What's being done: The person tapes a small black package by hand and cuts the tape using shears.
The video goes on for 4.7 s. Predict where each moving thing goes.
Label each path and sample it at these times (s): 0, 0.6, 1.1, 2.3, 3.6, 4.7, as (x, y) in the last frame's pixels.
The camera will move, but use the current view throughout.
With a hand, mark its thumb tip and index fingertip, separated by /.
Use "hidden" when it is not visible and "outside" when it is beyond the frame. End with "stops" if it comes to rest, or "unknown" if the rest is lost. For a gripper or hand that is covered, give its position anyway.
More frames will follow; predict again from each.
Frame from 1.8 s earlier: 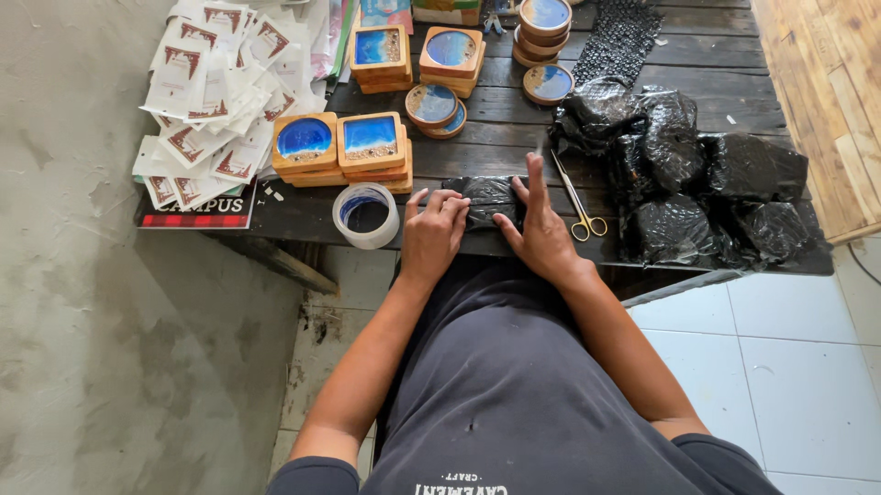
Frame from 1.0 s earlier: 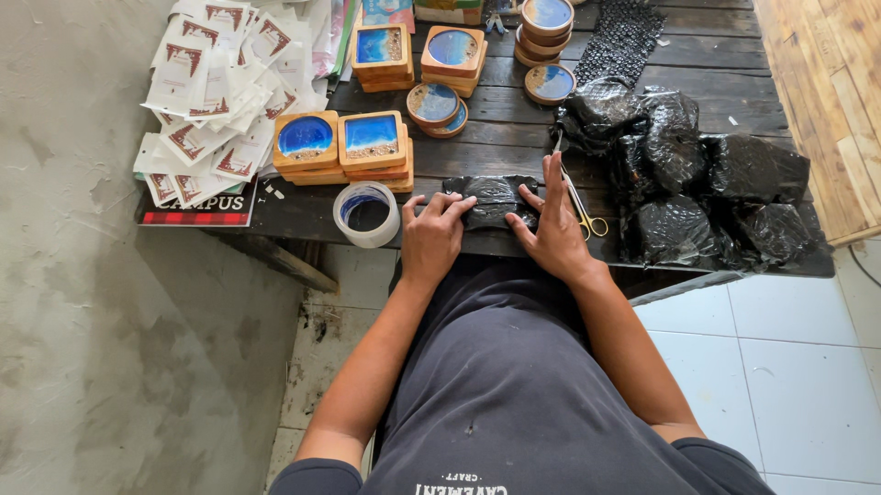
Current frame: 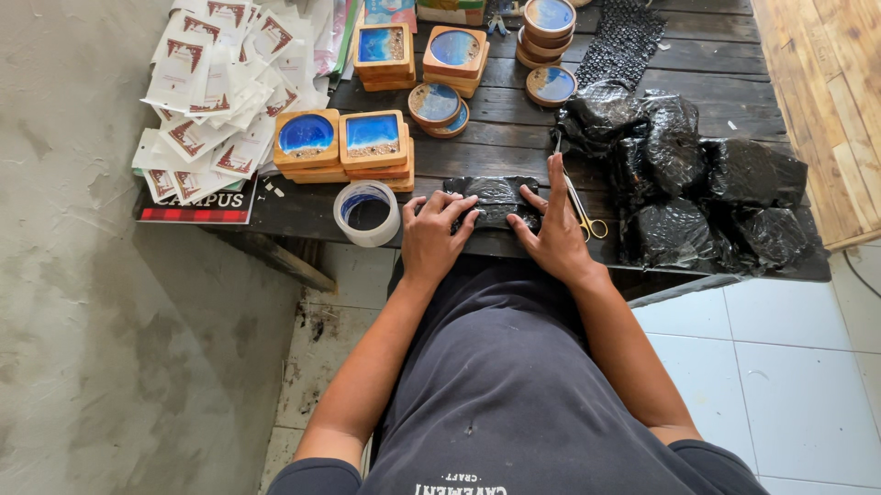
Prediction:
right hand: (510, 218)/(559, 156) (535, 177)/(555, 152) (498, 186)/(503, 190) (496, 198)/(502, 201) stops

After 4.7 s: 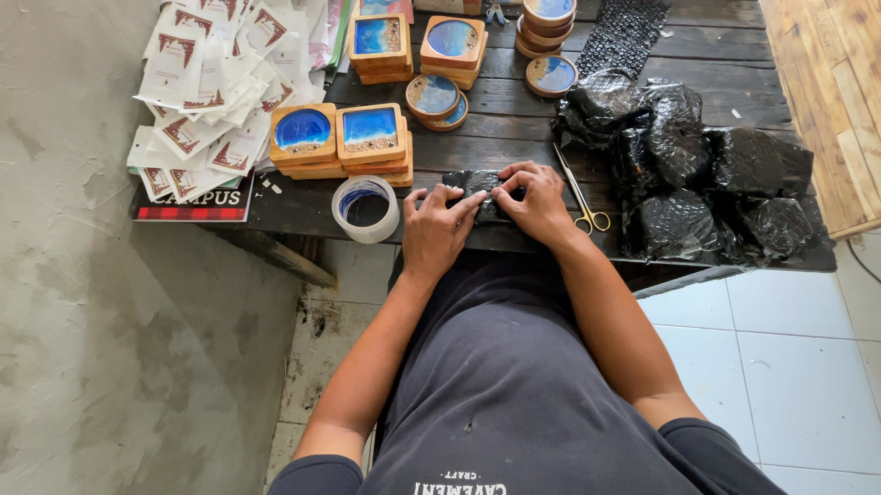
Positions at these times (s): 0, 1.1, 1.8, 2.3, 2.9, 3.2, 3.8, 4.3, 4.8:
roll of clear tape: (365, 209) (365, 209) (365, 209) (365, 209) (422, 239) (476, 256) (485, 286) (479, 279) (489, 293)
left hand: (475, 207)/(485, 193) (476, 208)/(481, 199) (450, 227)/(458, 213) (372, 233)/(364, 217) (404, 252)/(400, 243) (437, 268)/(451, 231) (451, 257)/(477, 265) (439, 266)/(460, 261) (454, 278)/(453, 267)
right hand: (495, 194)/(501, 196) (522, 216)/(492, 201) (521, 218)/(508, 200) (569, 325)/(517, 284) (508, 242)/(497, 206) (503, 276)/(500, 216) (482, 323)/(491, 263) (500, 328)/(495, 280) (502, 337)/(514, 319)

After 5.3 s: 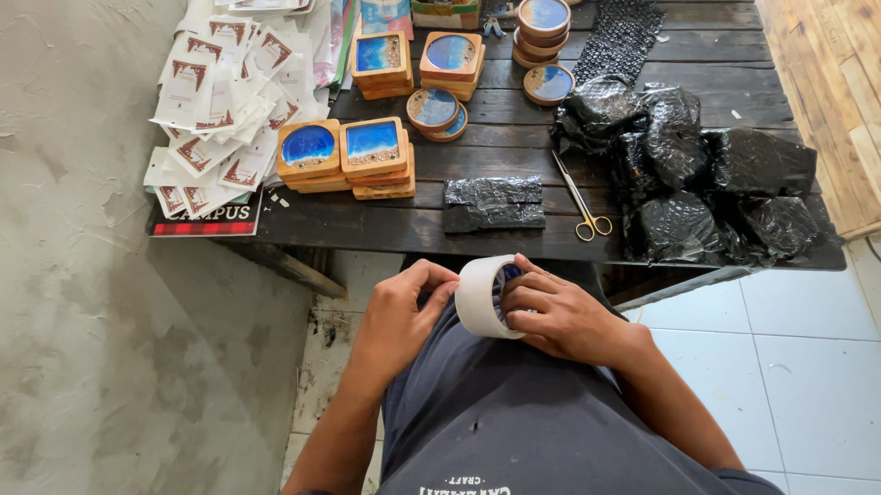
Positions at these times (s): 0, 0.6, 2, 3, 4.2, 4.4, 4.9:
roll of clear tape: (491, 296) (496, 300) (498, 299) (506, 293) (510, 302) (511, 310) (505, 315)
left hand: (456, 286)/(460, 283) (462, 297)/(460, 297) (465, 291)/(465, 291) (486, 266)/(481, 266) (488, 269)/(490, 263) (489, 282)/(492, 278) (489, 288)/(489, 283)
right hand: (506, 330)/(508, 323) (508, 330)/(519, 325) (501, 338)/(523, 326) (499, 336)/(522, 319) (565, 257)/(563, 253) (586, 245)/(587, 224) (571, 274)/(579, 248)

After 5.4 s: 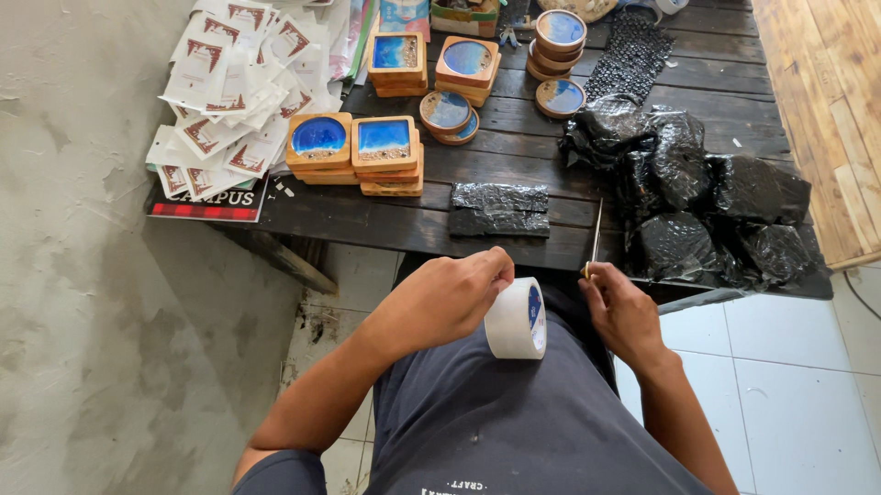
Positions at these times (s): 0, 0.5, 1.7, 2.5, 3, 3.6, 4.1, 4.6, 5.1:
roll of clear tape: (516, 319) (515, 319) (519, 319) (519, 323) (519, 323) (520, 323) (526, 325) (517, 322) (498, 311)
gold-handled shears: (593, 254) (652, 246) (611, 289) (580, 287) (583, 285) (580, 289) (589, 290) (612, 220) (567, 186)
small strip of clear tape: hidden hidden hidden hidden hidden hidden (529, 266) (503, 213) hidden
left hand: (500, 289)/(499, 284) (502, 289)/(502, 280) (511, 281)/(508, 282) (517, 282)/(511, 286) (517, 282)/(512, 283) (517, 280)/(512, 281) (519, 278)/(517, 271) (521, 293)/(500, 225) (510, 328)/(463, 219)
right hand: (579, 286)/(582, 271) (644, 295)/(624, 305) (675, 330)/(659, 281) (637, 325)/(637, 280) (641, 303)/(627, 287) (641, 318)/(644, 286) (646, 323)/(637, 288) (638, 261)/(642, 231) (584, 214)/(585, 184)

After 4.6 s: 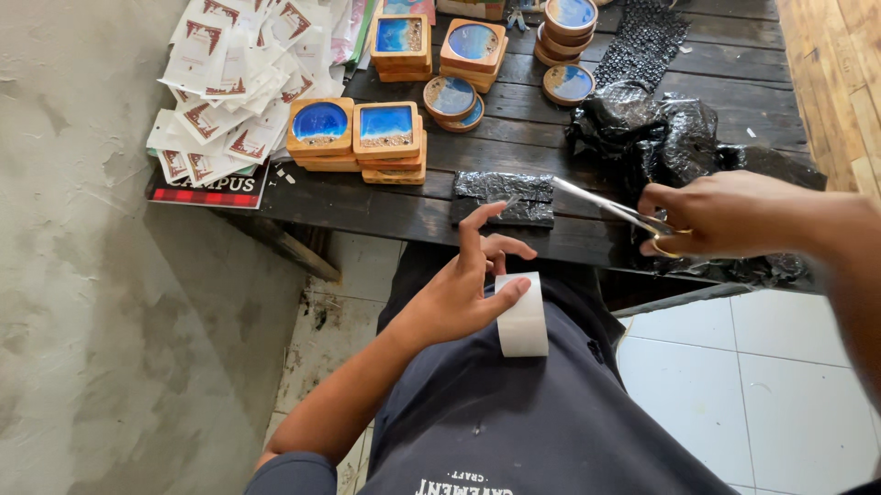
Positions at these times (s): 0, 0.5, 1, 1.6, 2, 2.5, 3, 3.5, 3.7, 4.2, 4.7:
small black wrapped package: (502, 199) (502, 199) (502, 199) (500, 198) (499, 195) (514, 194) (513, 196) (516, 197) (518, 200) (521, 195) (515, 194)
roll of clear tape: (522, 315) (503, 304) (351, 216) (351, 199) stops
gold-handled shears: (622, 212) (577, 177) (574, 184) (583, 187) stops
small strip of clear tape: (509, 203) hidden hidden hidden (395, 202) (478, 197) (480, 217) (483, 225) (496, 228) hidden hidden
left hand: (526, 286)/(506, 216) (514, 320)/(468, 209) (377, 220)/(280, 225) (378, 218)/(297, 223) (454, 238)/(431, 210) (486, 252)/(474, 200) (473, 250)/(483, 220) (491, 247)/(489, 224) (497, 240)/(501, 220) (498, 233)/(484, 185) (496, 224)/(471, 173)
right hand: (648, 255)/(653, 224) (593, 206)/(595, 174) (592, 205)/(594, 182) (496, 225)/(498, 171) (535, 230)/(494, 208) (510, 260)/(508, 247) (518, 252)/(513, 241) (530, 231)/(530, 229) (536, 233)/(537, 236) (510, 239)/(512, 234) (511, 231)/(517, 221)

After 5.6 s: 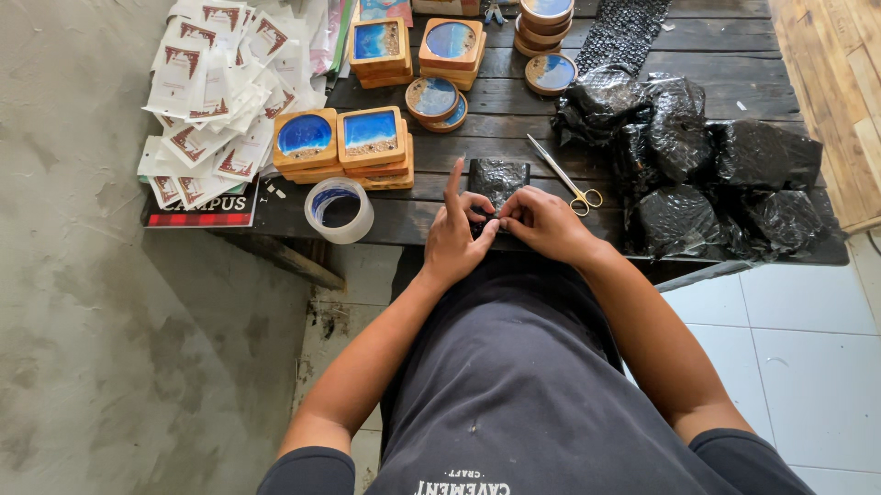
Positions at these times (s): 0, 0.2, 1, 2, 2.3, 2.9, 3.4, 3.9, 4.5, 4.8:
left hand: (495, 225)/(457, 162) (495, 225)/(457, 160) (495, 225)/(476, 174) (492, 222)/(469, 161) (489, 220)/(468, 162) (490, 215)/(495, 199) (475, 215)/(488, 214) (483, 229)/(494, 221) (490, 231)/(489, 216) (488, 236)/(489, 229)
right hand: (504, 227)/(506, 218) (507, 226)/(507, 217) (485, 182)/(487, 162) (512, 211)/(518, 195) (504, 227)/(512, 190) (517, 218)/(525, 187) (520, 219)/(524, 190) (520, 221)/(524, 190) (503, 243)/(520, 198) (509, 238)/(516, 211)

